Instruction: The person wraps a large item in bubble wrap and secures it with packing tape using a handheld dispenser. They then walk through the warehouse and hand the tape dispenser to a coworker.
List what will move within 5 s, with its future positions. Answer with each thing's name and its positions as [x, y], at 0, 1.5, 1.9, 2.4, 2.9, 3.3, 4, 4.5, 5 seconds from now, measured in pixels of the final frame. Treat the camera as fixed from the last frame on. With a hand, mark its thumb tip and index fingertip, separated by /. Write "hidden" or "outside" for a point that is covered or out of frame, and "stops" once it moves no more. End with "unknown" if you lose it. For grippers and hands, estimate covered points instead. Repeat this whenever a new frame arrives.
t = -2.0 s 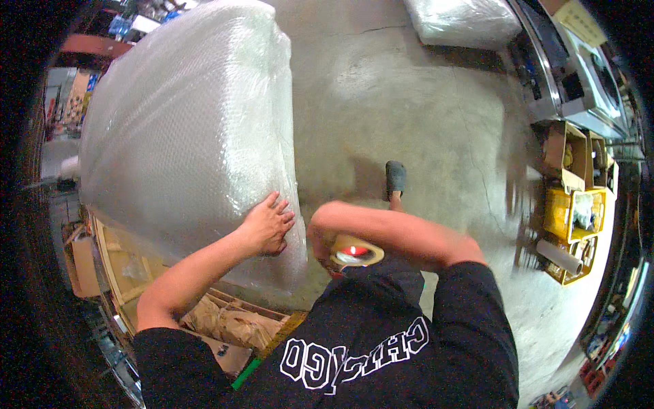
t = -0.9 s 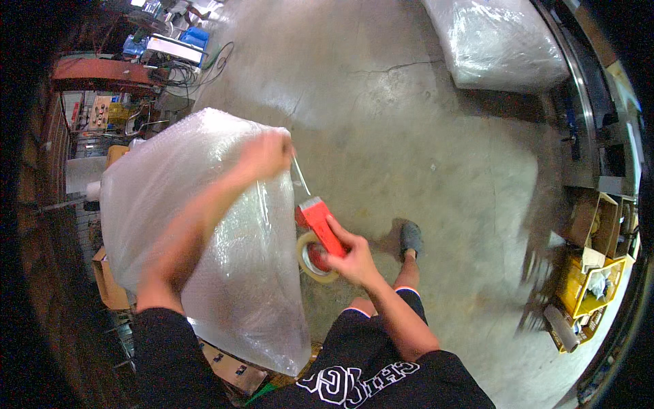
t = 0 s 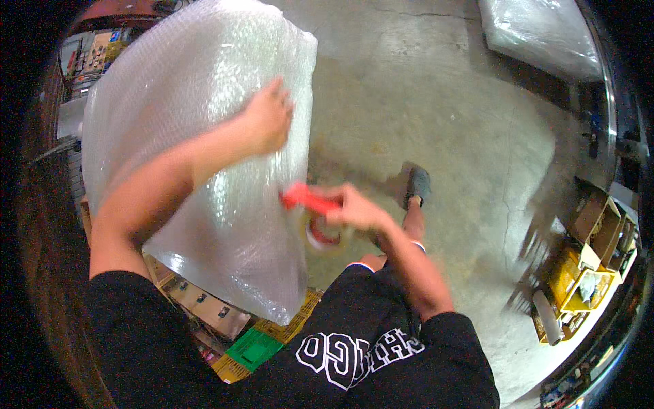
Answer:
red packing tape dispenser: [317, 213] [347, 227] [394, 210] [328, 135] [318, 138] [323, 284] [357, 246] [306, 194] [307, 196]
left hand: [281, 135]/[283, 114] [326, 181]/[328, 188] [367, 173]/[369, 157] [307, 45]/[316, 40] [293, 90]/[298, 66] [290, 247]/[296, 224] [259, 280]/[250, 258] [220, 260]/[198, 236] [220, 262]/[195, 240]
right hand: [323, 220]/[308, 191] [351, 262]/[356, 222] [399, 260]/[413, 203] [335, 144]/[338, 114] [324, 138]/[319, 114] [330, 289]/[317, 270] [356, 262]/[383, 230] [307, 210]/[339, 174] [307, 210]/[342, 174]

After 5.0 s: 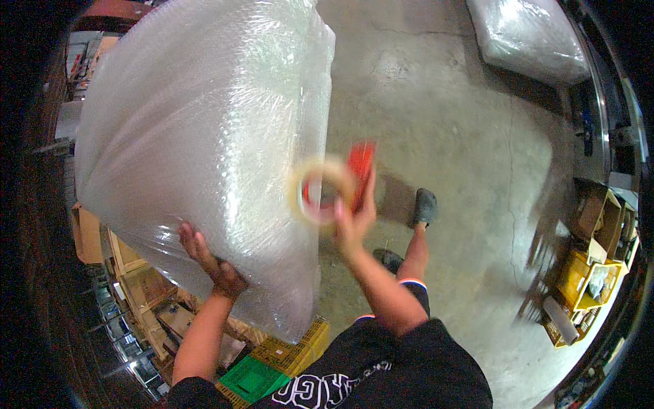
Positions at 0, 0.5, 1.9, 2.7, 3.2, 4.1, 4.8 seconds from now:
red packing tape dispenser: [335, 186] [342, 188] [353, 7] [336, 179] [333, 178] [446, 233] [479, 18]
right hand: [337, 201]/[372, 165] [344, 203]/[375, 176] [355, 19]/[374, 13] [341, 184]/[365, 154] [341, 185]/[368, 152] [435, 293]/[499, 213] [504, 54]/outside

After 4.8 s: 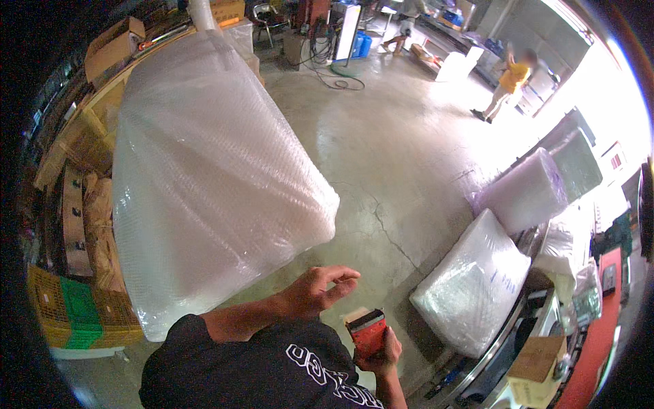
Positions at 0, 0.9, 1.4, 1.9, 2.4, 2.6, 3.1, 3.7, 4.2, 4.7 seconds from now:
red packing tape dispenser: [367, 331] [390, 153] [388, 116] [386, 121] [380, 116] [378, 113] [377, 115] stops
left hand: [355, 284]/[356, 276] [360, 114]/[368, 116] [377, 94]/[373, 93] [371, 89]/[367, 85] stops
right hand: [359, 349]/[390, 328] [409, 165]/[391, 138] [408, 120]/[376, 105] [400, 124]/[366, 118] [402, 117]/[363, 112] [404, 114]/[363, 108] [404, 115]/[363, 110] [402, 122]/[363, 114] stops

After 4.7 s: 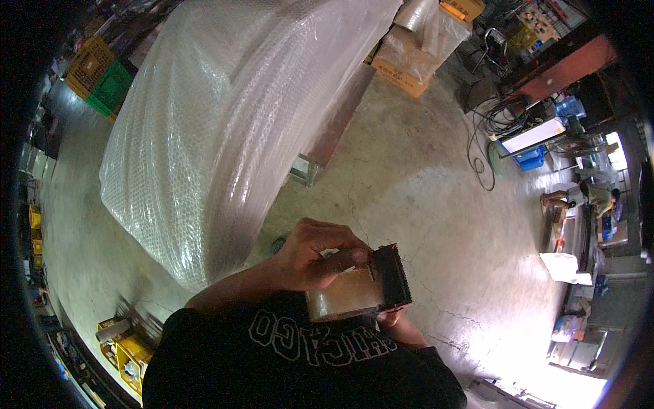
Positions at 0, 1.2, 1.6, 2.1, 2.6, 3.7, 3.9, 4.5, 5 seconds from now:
red packing tape dispenser: [365, 286] [362, 285] [334, 285] [333, 277] [361, 293] [361, 304] [362, 300] [362, 296] [363, 293]
left hand: [360, 266]/[366, 256] [365, 261]/[363, 258] [341, 261]/[327, 254] [325, 238]/[317, 237] [360, 268]/[367, 259] [348, 281]/[355, 275] [348, 279]/[354, 272] [353, 275]/[356, 267] [360, 269]/[359, 263]
right hand: [372, 319]/[366, 257] [377, 322]/[366, 254] [366, 326]/[350, 252] [345, 311]/[349, 240] [371, 335]/[373, 259] [373, 342]/[374, 269] [364, 337]/[364, 269] [372, 335]/[367, 267] [378, 329]/[371, 262]

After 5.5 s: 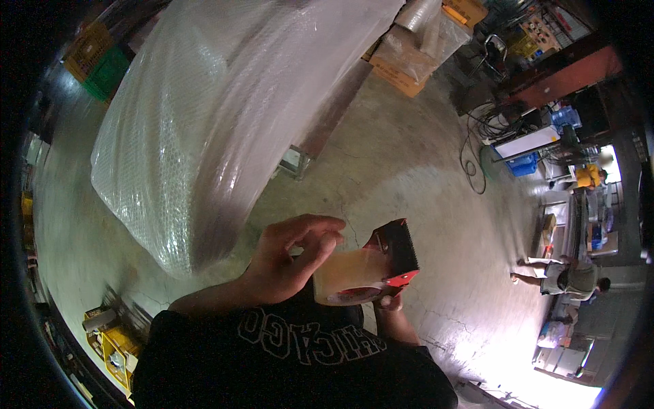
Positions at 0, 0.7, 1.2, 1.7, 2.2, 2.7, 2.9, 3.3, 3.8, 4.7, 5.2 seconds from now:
red packing tape dispenser: [371, 266] [350, 262] [281, 273] [214, 253] [277, 256] [294, 254] [292, 238] [294, 219] [338, 187] [340, 187] [342, 183]
left hand: [333, 245]/[339, 226] [318, 256]/[318, 259] [205, 257]/[207, 257] [164, 221]/[145, 208] [212, 252]/[182, 218] [255, 251]/[255, 238] [267, 248]/[270, 233] [269, 200]/[279, 205] [223, 173]/[233, 176] [272, 201]/[263, 175] [277, 199]/[269, 172]
right hand: [380, 301]/[378, 237] [351, 289]/[368, 247] [308, 290]/[281, 261] [237, 282]/[209, 233] [292, 282]/[277, 240] [301, 274]/[298, 244] [295, 261]/[293, 221] [315, 237]/[294, 201] [335, 184]/[338, 168] [372, 190]/[344, 181] [372, 192]/[344, 184]

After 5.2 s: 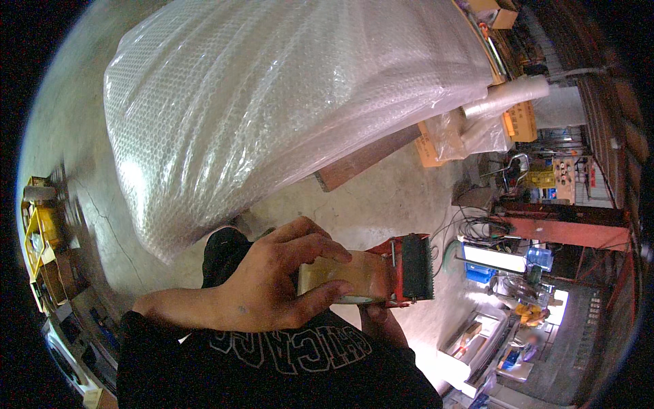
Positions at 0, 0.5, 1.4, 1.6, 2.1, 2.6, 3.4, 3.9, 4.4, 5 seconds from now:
red packing tape dispenser: [372, 273] [372, 270] [354, 276] [347, 285] [359, 281] [362, 277] [297, 196] [341, 229] [343, 206] [368, 240]
left hand: [338, 291]/[343, 261] [344, 283]/[347, 245] [332, 284]/[344, 243] [334, 292]/[347, 254] [330, 261]/[329, 246] [328, 298]/[340, 289] [226, 103]/[221, 91] [255, 197]/[254, 136] [277, 198]/[299, 171] [334, 199]/[337, 206]
right hand: [377, 276]/[355, 251] [376, 276]/[354, 252] [376, 279]/[356, 260] [362, 280]/[350, 265] [384, 281]/[363, 259] [365, 278]/[359, 262] [306, 248]/[300, 175] [347, 268]/[344, 213] [332, 245]/[334, 215] [368, 269]/[387, 229]

